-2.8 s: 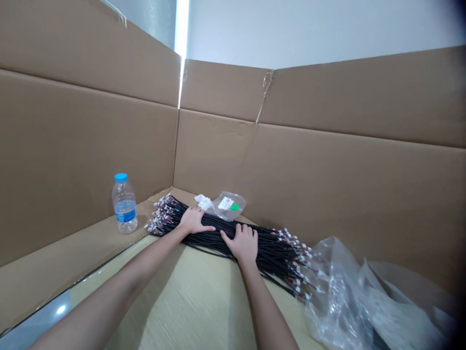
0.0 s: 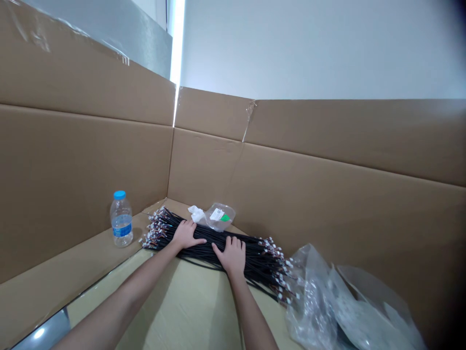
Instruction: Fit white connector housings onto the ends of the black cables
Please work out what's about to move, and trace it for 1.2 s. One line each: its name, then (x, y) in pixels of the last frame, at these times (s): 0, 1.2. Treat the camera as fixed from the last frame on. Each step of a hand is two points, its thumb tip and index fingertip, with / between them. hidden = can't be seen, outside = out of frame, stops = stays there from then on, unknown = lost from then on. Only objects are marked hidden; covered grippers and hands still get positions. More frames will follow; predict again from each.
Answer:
left hand: (201, 236)/(195, 228) (141, 195)/(86, 174)

